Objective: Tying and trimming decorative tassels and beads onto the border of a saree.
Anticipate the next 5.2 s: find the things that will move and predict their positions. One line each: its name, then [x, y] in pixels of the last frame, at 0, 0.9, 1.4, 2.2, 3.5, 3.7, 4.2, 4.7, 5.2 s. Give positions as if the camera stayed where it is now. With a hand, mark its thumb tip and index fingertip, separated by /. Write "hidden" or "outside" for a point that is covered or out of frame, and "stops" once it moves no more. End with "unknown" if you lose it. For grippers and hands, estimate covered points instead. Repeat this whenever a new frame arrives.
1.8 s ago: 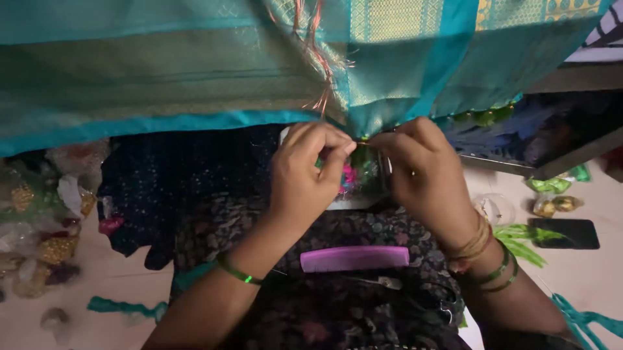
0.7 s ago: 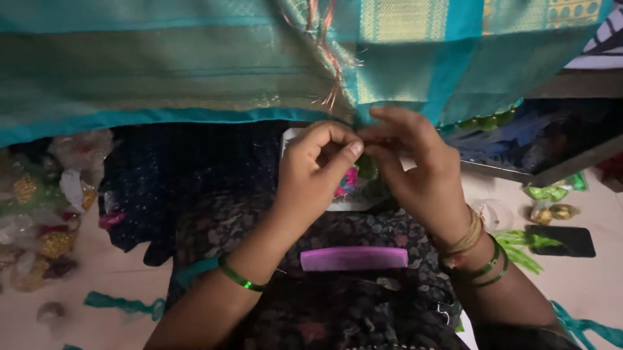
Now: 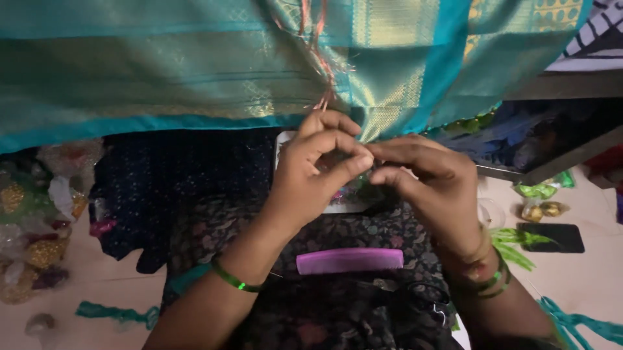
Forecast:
teal and gold saree: [304, 66] [303, 68] [299, 67] [282, 67] [291, 56] [284, 55] stops
black-handled scissors: [387, 284] [387, 284] [387, 284] [387, 284] [428, 209] [441, 210] [465, 173] [404, 163] [400, 161]
needle with green thread bundle: hidden [369, 157] [361, 156] [345, 139] [355, 135] [349, 137] [352, 139] [351, 149] [349, 151]
left hand: [368, 161]/[361, 157] [360, 168]/[356, 167] [349, 160]/[343, 158] [340, 144]/[334, 148] [345, 137]/[342, 139] [338, 119]/[337, 108] [354, 128]/[360, 128] [350, 136]/[357, 142] [349, 138]/[357, 140]
right hand: [374, 176]/[373, 154] [365, 186]/[365, 180] [371, 140]/[372, 114] [415, 325]/[397, 299] [450, 251]/[463, 247] [466, 258]/[483, 246] [495, 216]/[517, 190] [435, 201]/[454, 152] [446, 200]/[462, 171]

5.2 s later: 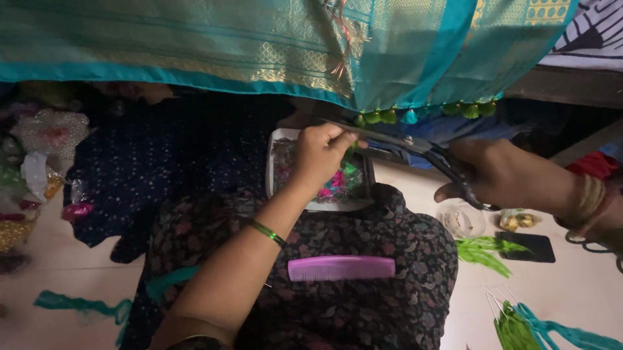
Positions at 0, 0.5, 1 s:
black-handled scissors: [421, 146] [415, 277] hidden
needle with green thread bundle: [352, 148] [343, 159] [335, 170]
left hand: [354, 135]/[361, 138] [324, 154]/[328, 152] [323, 156]/[334, 158]
right hand: [444, 199]/[460, 173] [437, 310]/[419, 285] [344, 198]/[340, 181]

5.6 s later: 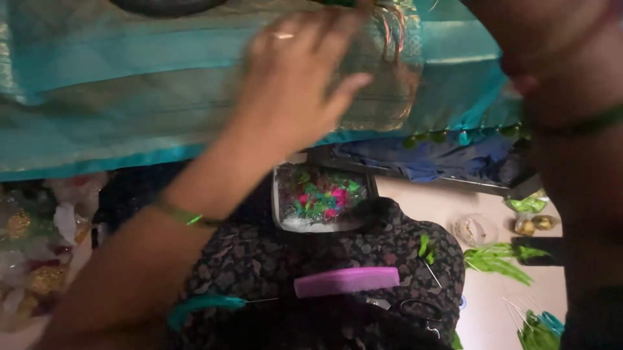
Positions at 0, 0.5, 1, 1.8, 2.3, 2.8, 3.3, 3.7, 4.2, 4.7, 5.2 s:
teal and gold saree: [307, 78] [315, 69] [304, 89] [304, 89] [301, 87] [301, 87] [305, 85] [304, 85] [308, 85] [272, 96] [272, 96]
needle with green thread bundle: [426, 251] [426, 251] [426, 251] [426, 251] [426, 251] [426, 251] [426, 251] [426, 251] [426, 251] [426, 251] [399, 243]
bunch of copper metallic threads: [391, 31] [530, 36] [506, 42] [506, 42] [506, 42] [506, 42] [506, 42] [506, 42] hidden hidden hidden
left hand: [358, 79]/[350, 13] [518, 66]/[506, 20] [309, 225]/[316, 210] [363, 171]/[366, 156] [379, 145]/[383, 152] [379, 146]/[385, 153] [378, 144]/[384, 154] [378, 147]/[385, 153] [405, 152]/[412, 154] [326, 210]/[329, 211] [206, 228]/[213, 227]

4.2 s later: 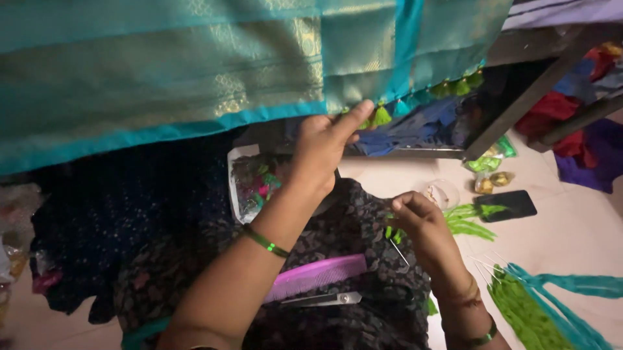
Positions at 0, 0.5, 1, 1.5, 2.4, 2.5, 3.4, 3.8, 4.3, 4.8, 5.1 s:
teal and gold saree: [253, 58] [297, 73] stops
pink comb: [314, 276] [314, 276] [314, 276] [314, 276] [314, 276] [314, 276] [329, 202] [367, 202] [464, 166] [463, 169] [443, 175]
needle with green thread bundle: [394, 235] [394, 235] [372, 204] [373, 216] [193, 267] [196, 273] stops
needle with teal thread bundle: [146, 331] [146, 331] [146, 331] [177, 298] outside outside [159, 236] [288, 215] [405, 196] [400, 199] [400, 206]
left hand: [361, 107]/[369, 111] [296, 188]/[300, 188] [172, 228]/[180, 227] [249, 294]/[248, 285] outside outside [119, 229]/[126, 228] [354, 206]/[358, 203] [369, 206]/[373, 209] [370, 223]/[374, 229] [363, 226]/[367, 232]
right hand: [397, 204]/[392, 208] [430, 209]/[430, 208] [396, 225]/[404, 229] [415, 228]/[417, 228] [230, 244]/[226, 241] [244, 240]/[240, 236] [372, 226]/[371, 221] [385, 224]/[377, 210] [461, 211]/[458, 208] [457, 207]/[458, 210] [447, 215]/[450, 209]

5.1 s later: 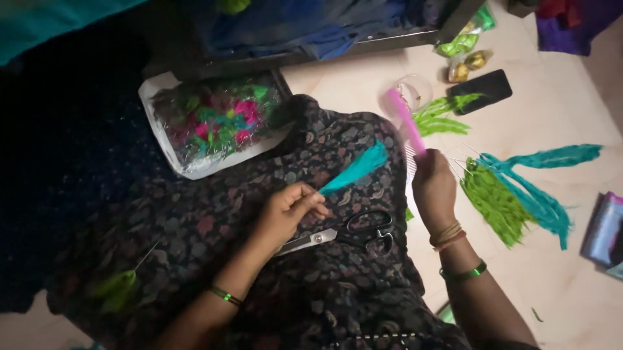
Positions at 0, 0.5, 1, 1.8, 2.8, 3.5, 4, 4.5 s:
teal and gold saree: [44, 21] [44, 21] [44, 21] [44, 21] [44, 21] [44, 21] [44, 21] outside
pink comb: [407, 126] [377, 144] [358, 157] [387, 149] [415, 147] [337, 249] stops
needle with teal thread bundle: [355, 169] [346, 177] [333, 181] [342, 177] [336, 180] [320, 214] [385, 168] hidden
left hand: [315, 197]/[321, 202] [310, 203]/[315, 208] [296, 205]/[301, 209] [299, 209]/[304, 214] [289, 210]/[296, 214] [300, 206]/[298, 189] [258, 173]/[255, 171] [237, 172]/[237, 150]
right hand: [412, 165]/[416, 158] [397, 177]/[402, 170] [408, 178]/[407, 172] [407, 183]/[412, 172] [426, 180]/[431, 173] [307, 202]/[299, 187] [529, 78]/[496, 90] [271, 146]/[273, 153]

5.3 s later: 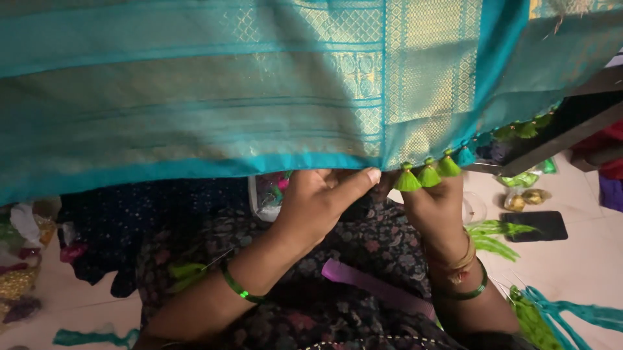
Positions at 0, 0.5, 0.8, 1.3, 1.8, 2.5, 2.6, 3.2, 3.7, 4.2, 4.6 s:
teal and gold saree: [307, 86] [306, 82] [304, 80] [307, 79] [310, 79] [302, 80] [303, 75] [310, 74] [312, 82] [296, 69] [305, 70]
needle with teal thread bundle: hidden [360, 194] [359, 195] [356, 197] [352, 200] [360, 177] [366, 169] [476, 99] [410, 218] [362, 160] [362, 183]
left hand: [372, 176]/[372, 158] [378, 143]/[384, 135] [370, 144]/[376, 147] [372, 162]/[370, 177] [365, 151]/[374, 148] [362, 151]/[380, 147] [361, 147]/[385, 142] [364, 138]/[383, 146] [367, 162]/[373, 150] [359, 158]/[370, 156] [350, 152]/[359, 155]
right hand: [398, 170]/[391, 174] [386, 182]/[371, 172] [380, 180]/[368, 178] [441, 156]/[447, 157] [382, 166]/[388, 161] [417, 131]/[430, 127] [427, 120]/[435, 120] unknown

